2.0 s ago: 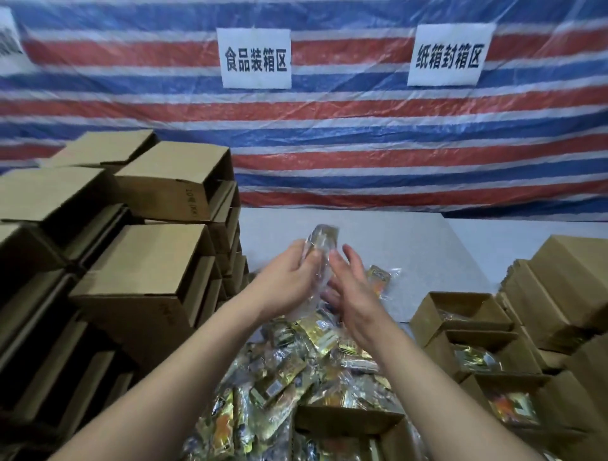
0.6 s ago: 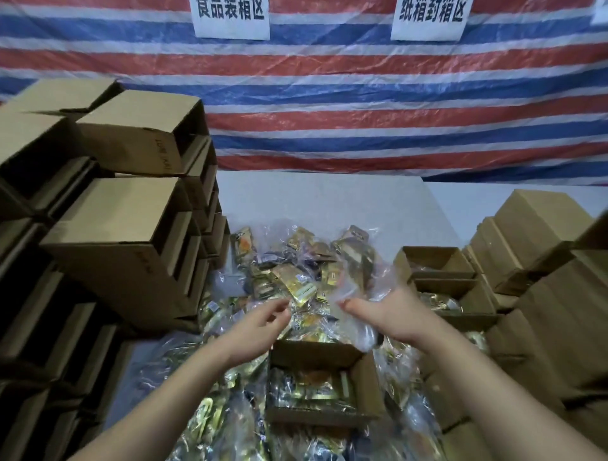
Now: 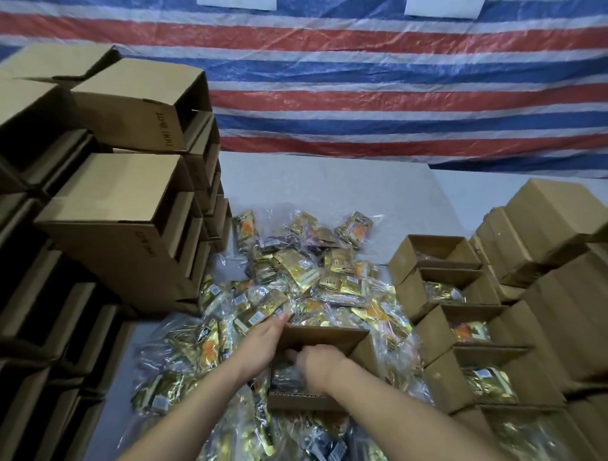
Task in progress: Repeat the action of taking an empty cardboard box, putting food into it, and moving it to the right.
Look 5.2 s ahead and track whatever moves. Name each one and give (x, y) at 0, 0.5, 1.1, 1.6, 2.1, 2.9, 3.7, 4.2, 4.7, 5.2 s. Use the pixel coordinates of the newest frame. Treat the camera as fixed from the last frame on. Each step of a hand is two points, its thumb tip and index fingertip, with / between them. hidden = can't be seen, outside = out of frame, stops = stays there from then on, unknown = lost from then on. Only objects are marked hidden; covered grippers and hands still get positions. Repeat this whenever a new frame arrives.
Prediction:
small cardboard box: (319, 369) (323, 371) (328, 374) (328, 378) (359, 332) (480, 224) (472, 224) stops
clear bag of gold snack packets: (290, 375) (295, 375) (301, 373) (320, 377) (352, 332) (471, 219) (465, 221) hidden hidden hidden
left hand: (284, 311)/(293, 334) (288, 313)/(294, 339) (290, 317)/(296, 341) (290, 321)/(298, 334) (311, 283)/(315, 292) (438, 187)/(423, 204) (412, 186)/(398, 201) (320, 184)/(321, 203) (232, 169)/(242, 185) (178, 104)/(140, 72)
right hand: (302, 381)/(290, 358) (309, 385)/(304, 390) (300, 377)/(314, 387) (355, 349)/(367, 327) (402, 302)/(394, 291) (506, 194)/(505, 187) (485, 182)/(493, 175) (376, 184)/(372, 189) (288, 187)/(283, 189) (210, 165)/(204, 162)

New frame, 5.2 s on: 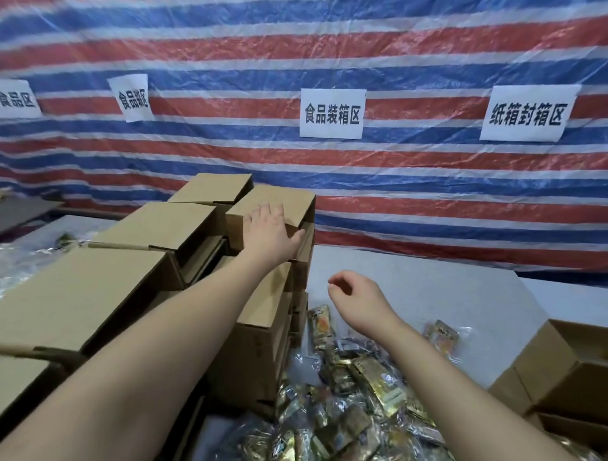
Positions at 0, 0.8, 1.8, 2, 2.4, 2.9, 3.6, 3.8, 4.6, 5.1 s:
small cardboard box: (272, 217) (367, 209) outside outside outside outside outside outside outside outside
clear bag of gold snack packets: hidden hidden (369, 451) (369, 451) (352, 429) (339, 422) (424, 408) (491, 408) outside outside
left hand: (303, 228)/(277, 202) (348, 179)/(355, 178) outside (382, 457)/outside outside/(357, 419) (348, 427)/(326, 401) (406, 363)/(405, 363) (460, 340)/(496, 358) outside outside
right hand: (329, 283)/(323, 280) (410, 191)/(422, 160) outside outside outside outside (471, 432)/(477, 388) (500, 403)/(464, 344) outside outside

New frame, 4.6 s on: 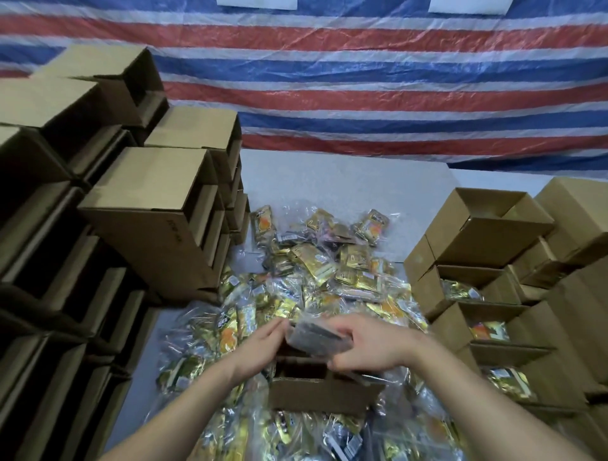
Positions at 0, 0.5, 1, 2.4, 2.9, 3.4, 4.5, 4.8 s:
small cardboard box: (322, 380) (322, 374) (319, 371) (336, 358) (327, 367) (327, 367) (318, 377) (320, 378)
clear bag of gold snack packets: (321, 341) (300, 378) (293, 373) (317, 373) (317, 373) (317, 373) hidden hidden
clear bag of gold snack packets: (359, 283) (359, 283) (359, 283) (374, 282) (370, 232) (352, 254) (297, 374) (303, 374)
left hand: (290, 319)/(302, 325) (286, 325)/(296, 340) (284, 324)/(296, 338) (372, 295)/(366, 278) (385, 178)/(379, 197) (365, 177)/(373, 194) (279, 333)/(291, 335) (281, 333)/(295, 334)
right hand: (326, 361)/(304, 341) (321, 385)/(292, 362) (291, 367)/(306, 372) (372, 309)/(366, 305) (382, 184)/(359, 191) (330, 248)/(330, 213) (308, 394)/(288, 349) (302, 361)/(311, 374)

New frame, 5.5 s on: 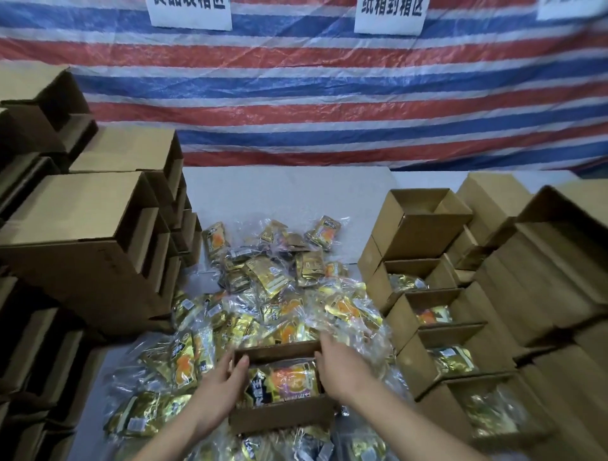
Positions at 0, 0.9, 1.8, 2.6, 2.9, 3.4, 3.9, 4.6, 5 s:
small cardboard box: (282, 388) (442, 252) (444, 250) (436, 253) stops
clear bag of gold snack packets: (282, 382) (442, 249) stops
left hand: (245, 355)/(244, 344) (404, 235)/(403, 244) (416, 218)/(420, 237) (308, 251)/(311, 258) (244, 278)/(252, 286) (176, 275)/(191, 287) outside outside outside
right hand: (318, 356)/(317, 338) (483, 241)/(478, 238) (472, 234)/(481, 225) (420, 207)/(422, 197) (370, 223)/(371, 222) (319, 234)/(319, 248) (230, 191)/(227, 196) (162, 164)/(164, 168) (145, 157)/(148, 164)

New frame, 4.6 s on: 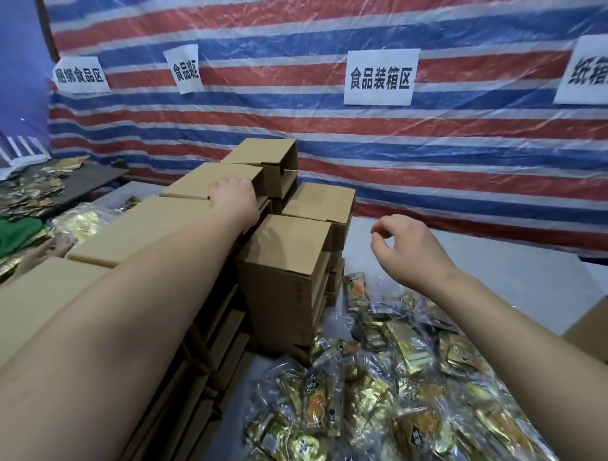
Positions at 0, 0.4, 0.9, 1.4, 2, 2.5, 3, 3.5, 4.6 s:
small cardboard box: (215, 187) (214, 186) (280, 151) (486, 235) (446, 424) outside outside outside outside
clear bag of gold snack packets: hidden hidden hidden hidden hidden (528, 425) (547, 448) (547, 410) (508, 420)
left hand: (252, 205)/(239, 185) (236, 201)/(228, 193) (251, 115)/(250, 112) (451, 170)/(449, 176) (424, 397)/(422, 396) (455, 392)/(438, 405) (506, 443)/(551, 429) (530, 404)/(525, 387) (421, 433)/(415, 416)
right hand: (374, 230)/(371, 233) (361, 222)/(359, 227) (369, 176)/(366, 181) (530, 188)/(525, 201) (471, 419)/(480, 426) outside outside outside (492, 442)/(488, 392)

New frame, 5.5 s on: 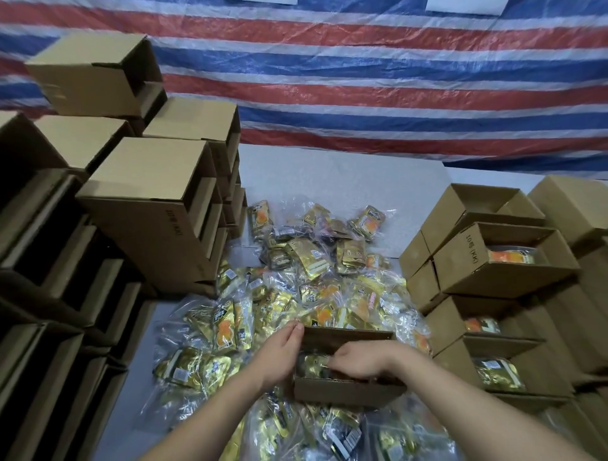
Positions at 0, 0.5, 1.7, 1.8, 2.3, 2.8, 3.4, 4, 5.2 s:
small cardboard box: (348, 368) (348, 371) (327, 376) (327, 376) (334, 372) (362, 367) (355, 376) (341, 370) (351, 373)
clear bag of gold snack packets: (320, 366) (340, 371) (340, 371) (340, 371) (340, 371) (340, 371) (340, 371) hidden hidden
clear bag of gold snack packets: (366, 304) (366, 304) (392, 300) (388, 304) (390, 246) (368, 208) (342, 315) (309, 358) (331, 370)
left hand: (303, 323)/(311, 336) (305, 327)/(314, 338) (384, 304)/(369, 292) (381, 309)/(365, 287) (402, 245)/(386, 215) (394, 166)/(369, 171) (315, 325)/(313, 323) (302, 324)/(302, 318) (305, 327)/(309, 333)
right hand: (322, 362)/(335, 381) (340, 330)/(345, 347) (368, 342)/(369, 334) (369, 340)/(368, 334) (373, 328)/(369, 321) (355, 210)/(345, 174) (355, 339)/(328, 306) (315, 377)/(299, 339) (330, 350)/(340, 371)

